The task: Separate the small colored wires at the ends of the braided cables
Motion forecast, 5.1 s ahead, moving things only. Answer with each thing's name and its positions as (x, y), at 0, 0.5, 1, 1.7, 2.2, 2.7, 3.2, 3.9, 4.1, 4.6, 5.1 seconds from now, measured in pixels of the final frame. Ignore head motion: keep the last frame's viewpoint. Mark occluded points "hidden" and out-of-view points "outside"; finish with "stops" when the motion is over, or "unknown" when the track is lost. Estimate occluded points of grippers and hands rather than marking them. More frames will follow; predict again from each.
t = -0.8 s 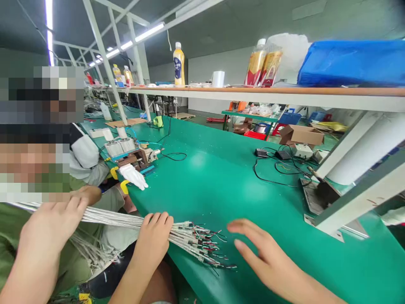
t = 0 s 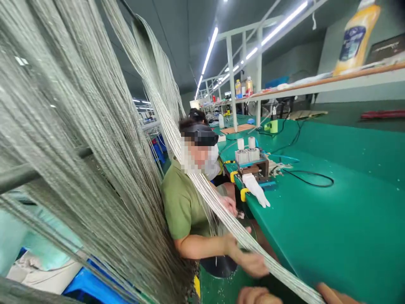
bundle of silver braided cables: (242, 233) (231, 235) (266, 253) (265, 248) (251, 232) (301, 261) (322, 277) (322, 286) (319, 283) (321, 278) (330, 285)

